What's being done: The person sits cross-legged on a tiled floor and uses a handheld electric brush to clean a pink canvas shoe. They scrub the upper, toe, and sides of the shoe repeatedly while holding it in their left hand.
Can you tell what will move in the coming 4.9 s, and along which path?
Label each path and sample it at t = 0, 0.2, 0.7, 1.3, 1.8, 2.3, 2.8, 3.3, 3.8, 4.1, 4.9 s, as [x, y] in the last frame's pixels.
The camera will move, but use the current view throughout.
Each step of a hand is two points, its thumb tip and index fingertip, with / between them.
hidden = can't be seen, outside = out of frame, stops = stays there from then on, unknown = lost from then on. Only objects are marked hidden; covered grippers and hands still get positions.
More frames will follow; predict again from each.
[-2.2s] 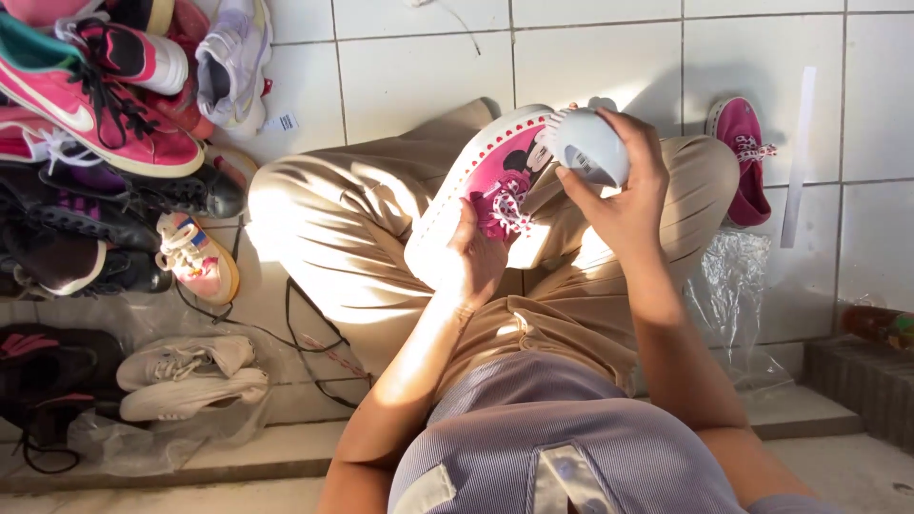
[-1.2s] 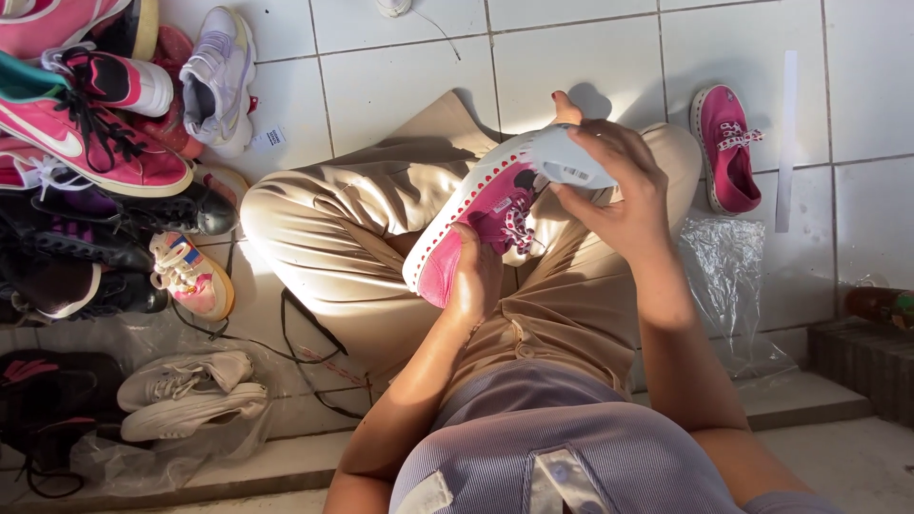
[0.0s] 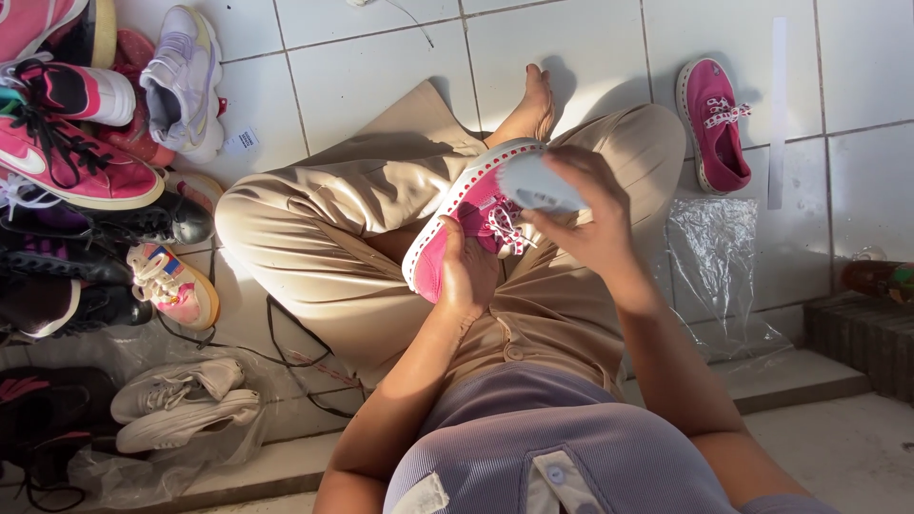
pink canvas shoe with cartoon mouse print: [474, 211] [474, 212] [468, 186] [474, 183] [472, 175] [463, 165] [469, 167] [465, 164] stops
pale blue handheld scrub brush: [540, 184] [550, 170] [564, 135] [588, 110] [581, 102] [567, 90] [584, 75] [581, 77] [573, 90] [566, 92] [506, 137]
left hand: [436, 211]/[482, 188] [441, 211]/[485, 189] [429, 181]/[479, 156] [443, 185]/[491, 165] [442, 167]/[491, 143] [422, 178]/[453, 143] [432, 173]/[466, 148] [421, 170]/[471, 139] [416, 175]/[472, 139] [421, 177]/[472, 143] [434, 158]/[494, 135]
right hand: [531, 208]/[547, 161] [539, 192]/[553, 148] [549, 160]/[576, 110] [565, 133]/[588, 79] [548, 119]/[574, 71] [537, 109]/[559, 59] [555, 93]/[582, 41] [552, 99]/[583, 44] [540, 110]/[571, 52] [547, 108]/[567, 56] [482, 162]/[486, 110]

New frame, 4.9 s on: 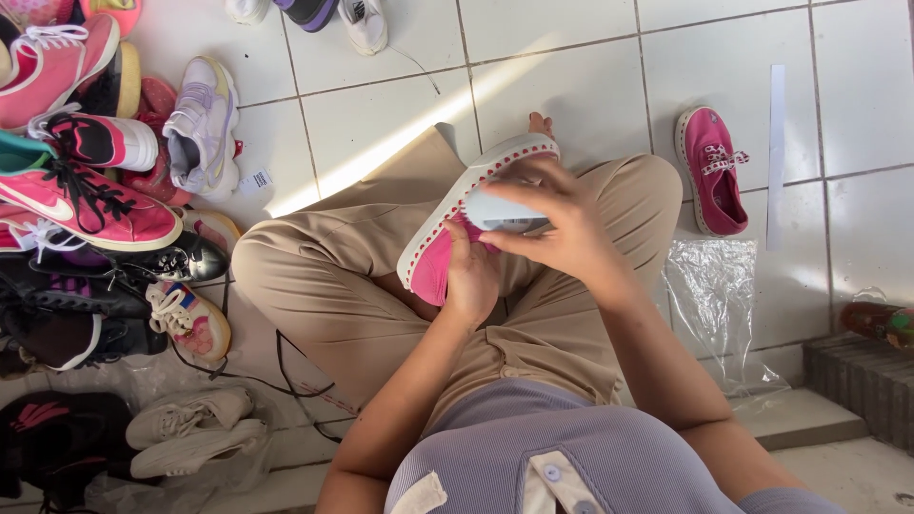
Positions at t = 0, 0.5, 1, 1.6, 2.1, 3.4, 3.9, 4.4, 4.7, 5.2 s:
pink canvas shoe with cartoon mouse print: [464, 217] [459, 223] [459, 232] [452, 229] [454, 230] [463, 249] [463, 266] [462, 277] stops
pale blue handheld scrub brush: [504, 208] [497, 210] [508, 203] [481, 236] [491, 218] [536, 204] [538, 222] [511, 242] [507, 260] [510, 263]
left hand: [437, 215]/[494, 189] [488, 229]/[525, 231] [502, 245]/[511, 239] [493, 245]/[500, 237] [500, 248]/[511, 241] [397, 282]/[445, 259] [401, 293]/[448, 263] [419, 292]/[453, 269] [419, 294]/[458, 268] [411, 293]/[459, 270]
right hand: [482, 229]/[485, 186] [478, 235]/[483, 180] [487, 232]/[497, 172] [463, 257]/[452, 210] [468, 242]/[464, 193] [510, 218]/[536, 174] [509, 234]/[533, 193] [491, 252]/[499, 217] [487, 282]/[490, 240] [492, 284]/[490, 243]

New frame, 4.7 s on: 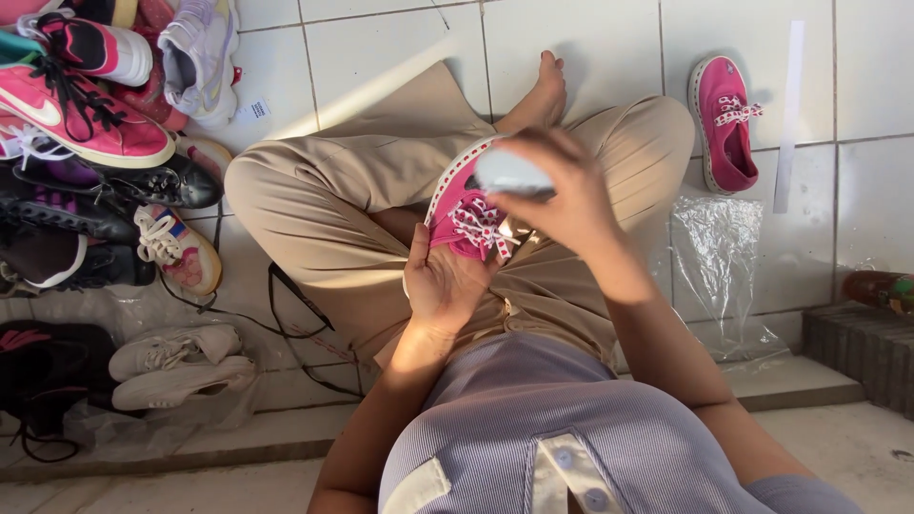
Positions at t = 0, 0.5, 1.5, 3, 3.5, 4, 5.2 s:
pink canvas shoe with cartoon mouse print: [463, 207] [462, 202] [477, 147] [469, 192] [491, 197] [500, 185] [518, 200]
pale blue handheld scrub brush: [514, 171] [517, 171] [587, 110] [579, 137] [593, 144] [630, 124] [559, 194]
left hand: [419, 222]/[460, 195] [411, 214]/[462, 191] [426, 150]/[480, 136] [524, 239]/[521, 218] [539, 247]/[527, 229] [543, 237]/[546, 209] [570, 211]/[577, 218]
right hand: [491, 197]/[498, 146] [497, 197]/[498, 144] [553, 124]/[587, 71] [547, 149]/[578, 104] [565, 158]/[594, 110] [597, 129]/[637, 82] [527, 219]/[545, 168]

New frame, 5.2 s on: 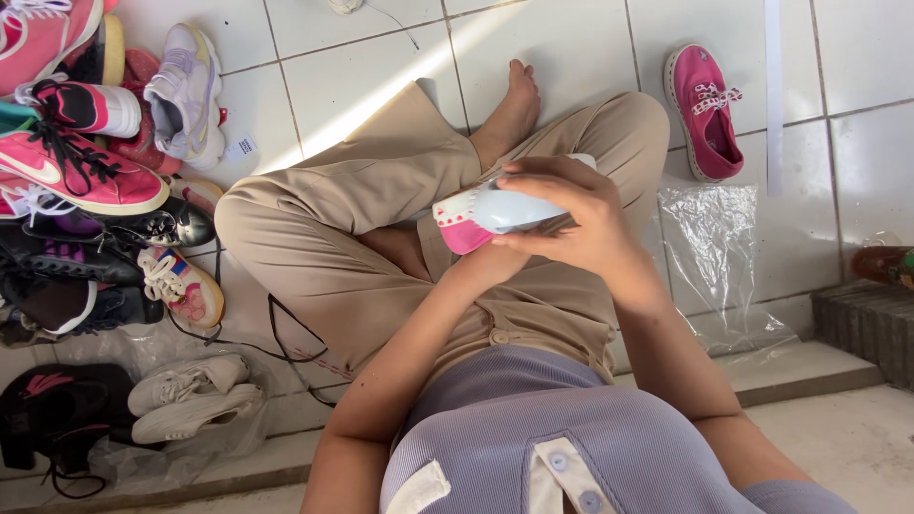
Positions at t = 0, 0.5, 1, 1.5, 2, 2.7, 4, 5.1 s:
pink canvas shoe with cartoon mouse print: [493, 211] [500, 212] [499, 207] [490, 196] [475, 180] [478, 172] [469, 189] [467, 183]
pale blue handheld scrub brush: [518, 206] [527, 198] [535, 190] [587, 137] [591, 130] [552, 150] [533, 155] [515, 166]
left hand: [544, 217]/[555, 224] [548, 229]/[548, 246] [526, 248]/[524, 259] [524, 235]/[535, 229] [516, 239]/[505, 236] [517, 229]/[509, 233] [516, 241]/[505, 249] [481, 234]/[480, 216]
right hand: [492, 232]/[501, 182] [508, 223]/[513, 180] [511, 218]/[526, 163] [559, 146]/[580, 104] [564, 138]/[597, 92] [527, 172]/[563, 116] [506, 182]/[514, 128] [495, 184]/[505, 136]

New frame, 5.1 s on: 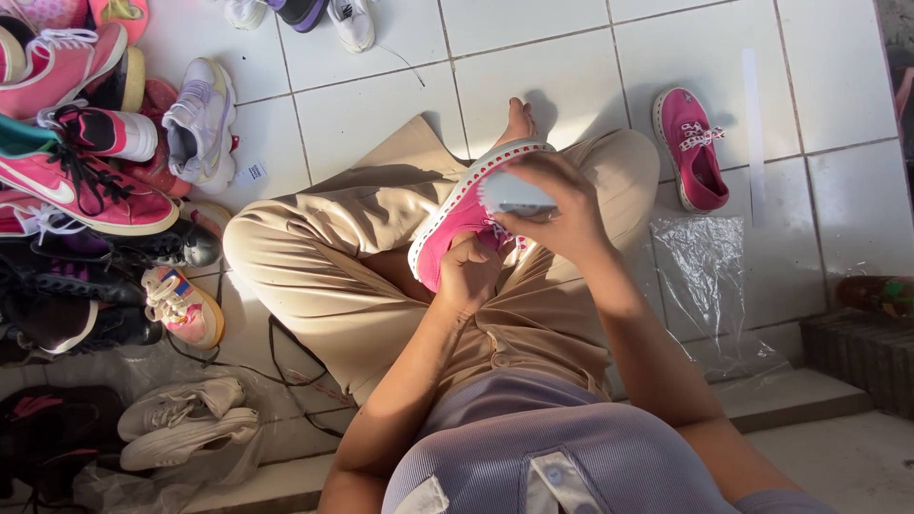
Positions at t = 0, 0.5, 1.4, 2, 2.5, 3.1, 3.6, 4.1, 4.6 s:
pale blue handheld scrub brush: [516, 194] [531, 172] [573, 141] [576, 157] [549, 165] [531, 164] [477, 205] [518, 168] [572, 144]
left hand: [481, 259]/[480, 242] [491, 259]/[485, 248] [476, 260]/[472, 255] [463, 256]/[478, 243] [435, 232]/[487, 216] [393, 222]/[471, 242] [407, 229]/[475, 236] [420, 224]/[479, 228] [398, 226]/[470, 218]
right hand: [496, 211]/[506, 167] [507, 184]/[529, 139] [548, 150]/[583, 111] [554, 156]/[601, 118] [526, 174]/[557, 128] [507, 177]/[535, 129] [451, 230]/[457, 179] [487, 180]/[524, 140] [549, 147]/[587, 114]

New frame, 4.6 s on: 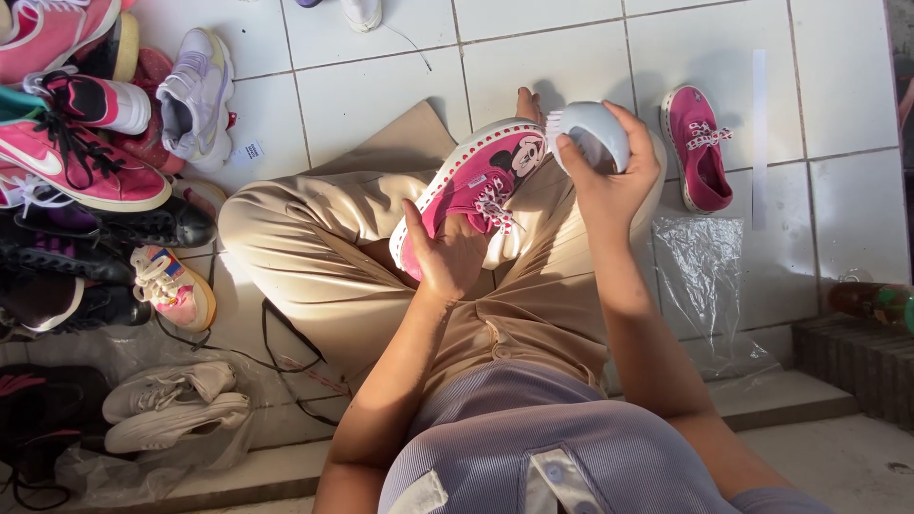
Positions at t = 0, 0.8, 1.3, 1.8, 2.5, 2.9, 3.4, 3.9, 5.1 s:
pink canvas shoe with cartoon mouse print: [468, 190] [472, 198] [484, 195] [488, 188] [484, 181] [475, 196] [477, 181] [458, 193] [456, 195]
pale blue handheld scrub brush: [587, 137] [544, 151] [574, 140] [496, 175] [506, 191] [532, 154] [590, 139] [527, 182] [525, 225]
left hand: [402, 213]/[476, 208] [418, 207]/[482, 207] [415, 196]/[487, 199] [418, 198]/[496, 165] [436, 199]/[499, 168] [450, 193]/[506, 168] [416, 207]/[474, 178] [472, 189]/[471, 187] [394, 220]/[437, 197]
right hand: [563, 139]/[604, 106] [520, 156]/[555, 120] [552, 137]/[601, 99] [466, 196]/[484, 142] [478, 218]/[495, 161] [502, 161]/[540, 127] [567, 134]/[614, 108] [511, 198]/[526, 127] [518, 236]/[510, 202]

